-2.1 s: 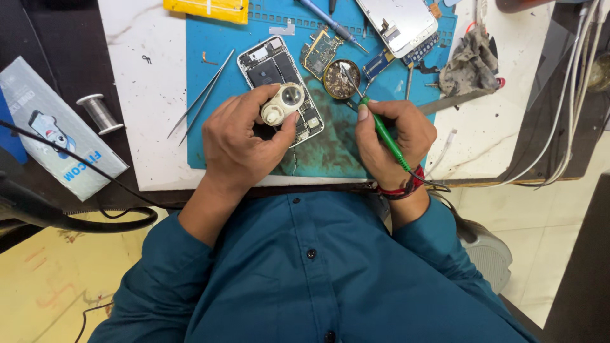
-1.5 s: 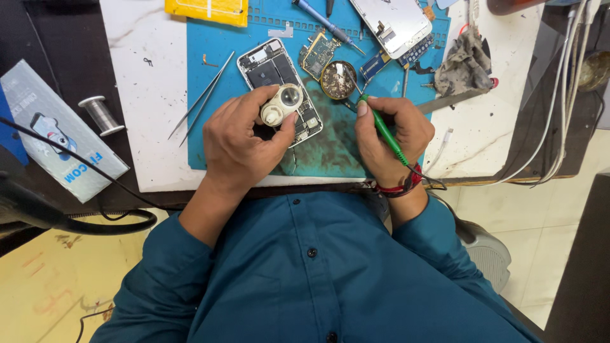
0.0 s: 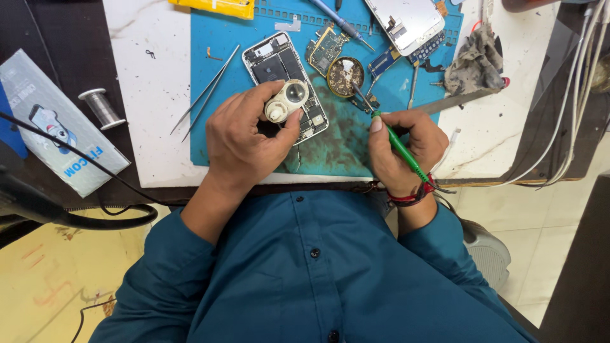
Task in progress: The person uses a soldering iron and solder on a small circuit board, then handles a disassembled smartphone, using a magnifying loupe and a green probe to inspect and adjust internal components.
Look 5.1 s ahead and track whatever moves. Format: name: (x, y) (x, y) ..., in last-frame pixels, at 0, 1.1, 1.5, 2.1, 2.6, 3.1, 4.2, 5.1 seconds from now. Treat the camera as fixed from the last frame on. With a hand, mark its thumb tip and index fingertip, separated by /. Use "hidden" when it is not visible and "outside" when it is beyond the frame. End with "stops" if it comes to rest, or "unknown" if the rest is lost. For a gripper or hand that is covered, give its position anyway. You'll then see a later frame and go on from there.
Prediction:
green soldering iron: (397, 144) (387, 136) (381, 139) (381, 137) (384, 137) (384, 136) (379, 140) (372, 145)
white magnifying loupe: (287, 100) (283, 99) (267, 94) (242, 87) stops
left hand: (298, 113)/(282, 87) (293, 106)/(277, 81) (307, 104)/(287, 61) (344, 101)/(335, 60) stops
right hand: (379, 117)/(387, 118) (367, 110)/(375, 106) (367, 116)/(374, 111) (366, 119)/(372, 111) (367, 117)/(373, 109) (365, 117)/(371, 108) (363, 122)/(368, 113) (363, 137)/(353, 127)

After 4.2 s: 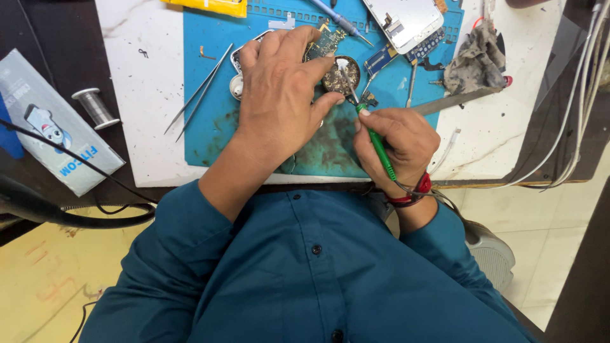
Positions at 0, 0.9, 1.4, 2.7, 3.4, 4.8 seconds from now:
green soldering iron: (376, 141) (369, 146) (398, 133) (422, 134) (421, 186) (405, 191)
white magnifying loupe: (236, 87) (236, 87) (236, 87) (254, 83) stops
left hand: (339, 100)/(330, 60) (339, 102)/(330, 62) (340, 102)/(332, 61) (265, 105)/(245, 71) (262, 101)/(242, 74) (264, 102)/(242, 75)
right hand: (360, 122)/(364, 114) (361, 137)/(349, 127) (378, 110)/(382, 110) (439, 136)/(413, 136) (408, 164)/(403, 160) (389, 170)/(400, 171)

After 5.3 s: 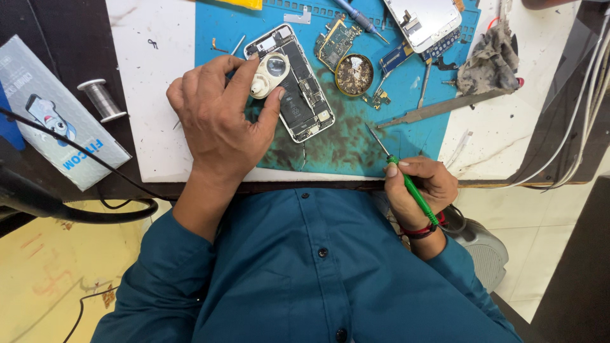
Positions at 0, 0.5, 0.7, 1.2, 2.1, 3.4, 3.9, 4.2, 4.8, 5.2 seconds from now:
green soldering iron: (410, 186) (410, 186) (411, 186) (383, 145) (377, 135) stops
white magnifying loupe: (269, 75) (269, 75) (270, 77) (269, 77) (298, 94) stops
left hand: (275, 94)/(254, 66) (276, 94)/(254, 66) (276, 94)/(255, 66) (275, 95)/(255, 63) (305, 106)/(292, 75) stops
right hand: (393, 166)/(404, 167) (393, 166)/(405, 166) (394, 166)/(405, 163) (362, 128)/(373, 123) (353, 115)/(364, 115) stops

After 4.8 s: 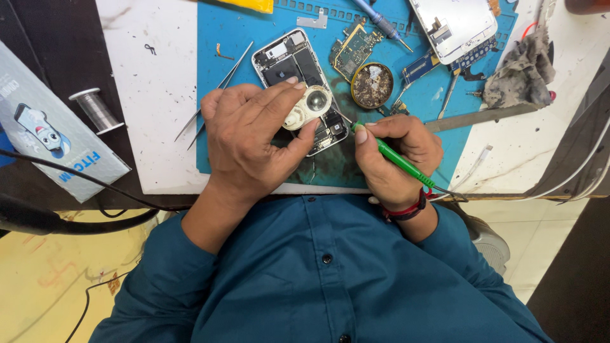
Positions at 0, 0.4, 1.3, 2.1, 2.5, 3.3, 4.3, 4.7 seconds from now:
green soldering iron: (389, 152) (389, 152) (387, 144) (387, 149) (372, 114) (382, 111) (385, 109) (394, 112)
white magnifying loupe: (308, 107) (307, 107) (222, 104) stops
disassembled smartphone body: (299, 91) (299, 91) (299, 91) (322, 129) (315, 130) (318, 129) stops
left hand: (316, 120)/(300, 87) (316, 121)/(301, 88) (240, 119)/(208, 91) (320, 155)/(326, 92) (317, 162)/(306, 110) (315, 161)/(312, 130) (318, 156)/(315, 125) (315, 152)/(312, 128)
right hand: (362, 129)/(373, 129) (361, 130)/(373, 128) (349, 140)/(372, 105) (347, 163)/(372, 123) (326, 129)/(363, 84) (332, 120)/(367, 83) (334, 114)/(373, 80) (344, 111)/(386, 81)

